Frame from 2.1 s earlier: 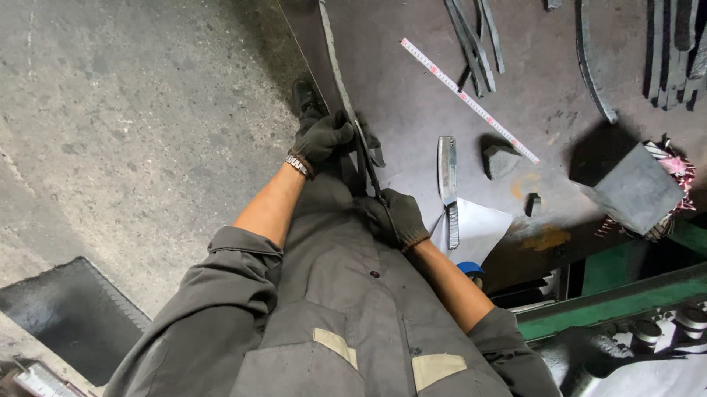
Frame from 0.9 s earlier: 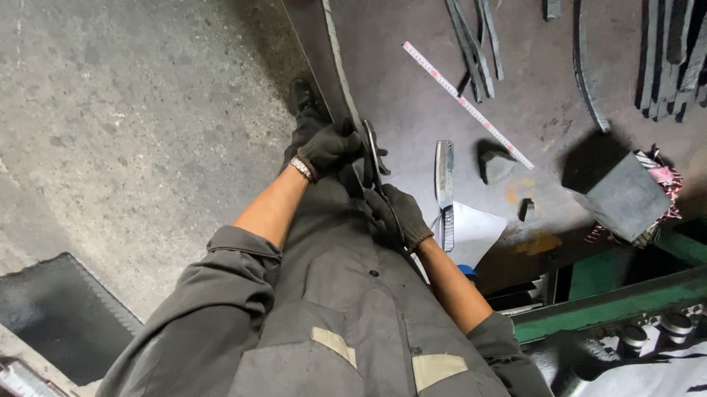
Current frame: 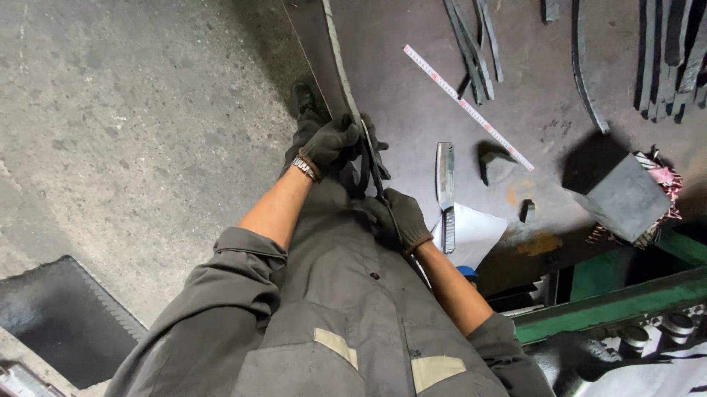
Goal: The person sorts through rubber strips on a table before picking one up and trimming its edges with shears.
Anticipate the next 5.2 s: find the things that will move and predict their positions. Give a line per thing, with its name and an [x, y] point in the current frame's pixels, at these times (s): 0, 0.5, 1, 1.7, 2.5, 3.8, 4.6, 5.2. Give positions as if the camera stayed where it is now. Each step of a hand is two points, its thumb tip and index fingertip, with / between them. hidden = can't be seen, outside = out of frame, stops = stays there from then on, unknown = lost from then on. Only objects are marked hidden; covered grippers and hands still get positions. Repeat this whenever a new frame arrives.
left hand: [356, 130]/[371, 132] [360, 140]/[371, 136] [354, 129]/[371, 124] [355, 137]/[369, 131] [356, 139]/[369, 138] [362, 141]/[371, 133] [355, 124]/[364, 114] [353, 135]/[361, 117]
right hand: [368, 218]/[369, 207] [365, 217]/[370, 208] [370, 220]/[363, 204] [364, 211]/[366, 206] [366, 214]/[367, 202] [370, 214]/[377, 212] [368, 203]/[386, 208] [364, 198]/[383, 206]

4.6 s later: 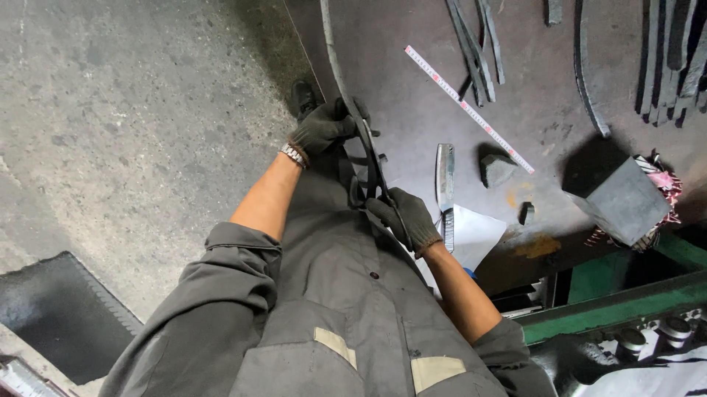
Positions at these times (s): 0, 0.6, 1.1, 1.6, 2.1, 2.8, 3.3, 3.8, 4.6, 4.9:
long gray rubber strip: [338, 75] [336, 77] [334, 76] [336, 77] [325, 73] [339, 71] [331, 55] [329, 33] [343, 58] [342, 59]

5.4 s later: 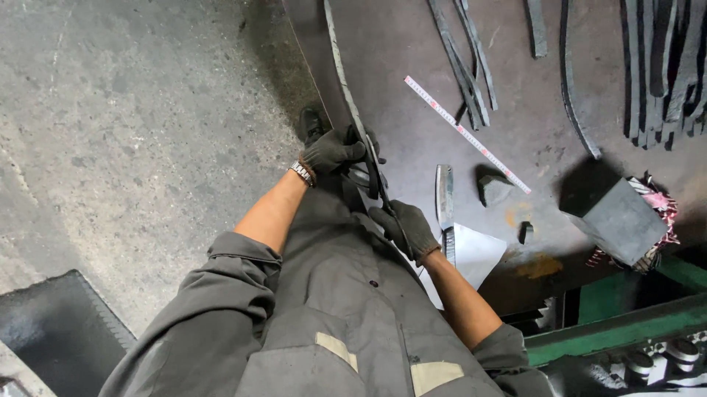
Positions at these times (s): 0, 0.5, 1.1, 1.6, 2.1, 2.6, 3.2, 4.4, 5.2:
metal shears: [384, 196] [382, 197] [385, 194] [384, 198] [383, 195] [383, 196] [388, 195] [409, 199] [399, 147]
long gray rubber strip: [342, 79] [343, 81] [343, 79] [348, 82] [342, 82] [337, 78] [341, 75] [390, 9] [341, 66]
left hand: [367, 149]/[372, 143] [358, 146]/[371, 136] [363, 148]/[371, 137] [365, 150]/[372, 140] [362, 150]/[370, 139] [355, 124]/[367, 114] [364, 131]/[369, 117] [441, 43]/[430, 38] [392, 89]/[390, 87]
right hand: [372, 210]/[386, 220] [373, 229]/[382, 220] [373, 208]/[383, 219] [373, 234]/[383, 225] [370, 210]/[377, 218] [378, 210]/[377, 222] [378, 212]/[384, 218] [405, 214]/[391, 214] [383, 158]/[378, 169]

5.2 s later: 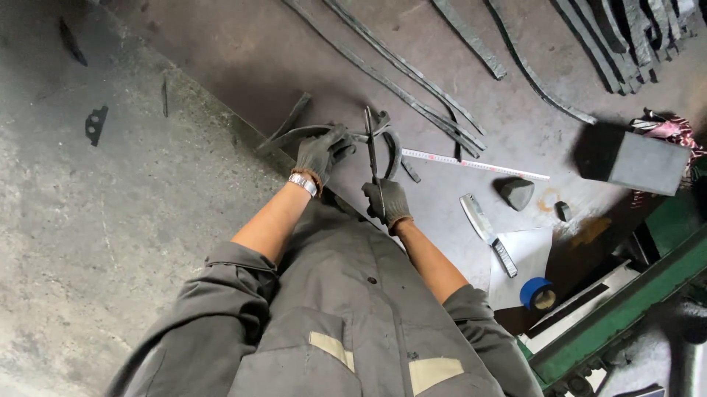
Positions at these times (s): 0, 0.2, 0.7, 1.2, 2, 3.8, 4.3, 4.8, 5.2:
metal shears: [374, 171] [379, 178] [396, 215] [410, 210] [408, 211] [383, 197] [381, 197] [380, 198] [369, 208]
long gray rubber strip: [296, 131] [293, 127] [293, 72] [282, 80] [298, 68] [305, 102] [295, 95] [297, 93] [276, 85]
short curved rubber strip: [393, 143] [400, 148] [400, 148] [400, 148] [405, 138] [345, 132] stops
short thin wavy rubber strip: [395, 152] [391, 138] stops
left hand: [339, 129]/[338, 128] [339, 123]/[339, 123] [344, 119]/[335, 115] [347, 128]/[340, 133] [370, 93]/[367, 94] [341, 156]/[339, 165] [344, 156]/[342, 149] [346, 156]/[339, 152] [333, 161]/[327, 159]
right hand: [364, 186]/[367, 197] [369, 198]/[374, 201] [386, 237]/[390, 240] [399, 225]/[407, 242] [396, 230]/[401, 238] [384, 218]/[403, 225] unknown

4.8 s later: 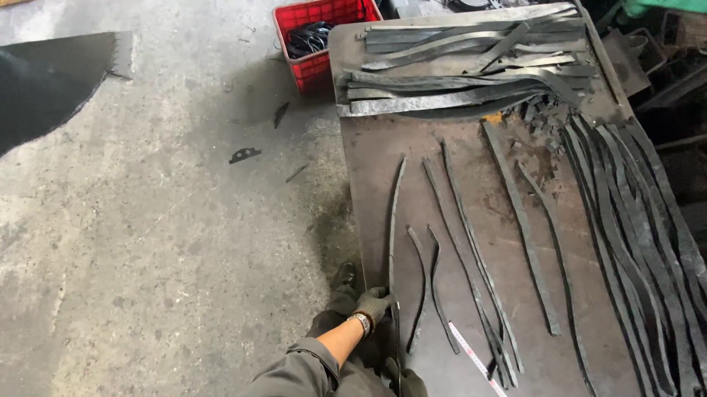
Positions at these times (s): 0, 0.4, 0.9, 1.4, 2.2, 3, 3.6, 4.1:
metal shears: [399, 351] [386, 352] [384, 351] [383, 351] [376, 354] [385, 352] [385, 334] [380, 341]
long gray rubber strip: [392, 229] [384, 215] [385, 244] [385, 247] [384, 255] [389, 252] stops
left hand: [394, 296]/[388, 289] [382, 291]/[375, 287] [384, 294]/[381, 290] [383, 295]/[379, 291] [387, 312]/[377, 308] [388, 307]/[383, 301] [385, 310]/[380, 302] [392, 298]/[379, 294]
right hand: [383, 369]/[386, 372] [380, 361]/[378, 372] [378, 361]/[385, 373] [374, 356]/[382, 372] [370, 368]/[378, 374] [373, 366]/[385, 382] [372, 344]/[382, 361] [371, 351]/[379, 364]

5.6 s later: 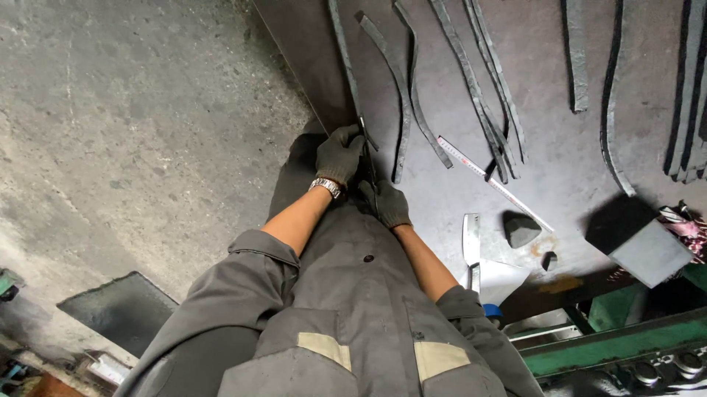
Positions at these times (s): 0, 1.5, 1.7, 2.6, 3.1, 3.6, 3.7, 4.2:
metal shears: [371, 171] [376, 166] [371, 157] [375, 152] [380, 161] stops
long gray rubber strip: [346, 61] [353, 53] [347, 53] [350, 42] [352, 39] [354, 41] [350, 39] [345, 38]
left hand: [364, 137]/[358, 128] [363, 135]/[359, 124] [361, 139]/[354, 128] [354, 107]/[365, 109] [366, 119]/[379, 129] [361, 114]/[378, 115] stops
right hand: [362, 184]/[378, 194] [360, 194]/[371, 187] [358, 168]/[373, 166] [370, 182]/[374, 185] [367, 191]/[363, 186] [374, 198]/[376, 189] [372, 199]/[375, 190] [367, 189]/[367, 188]

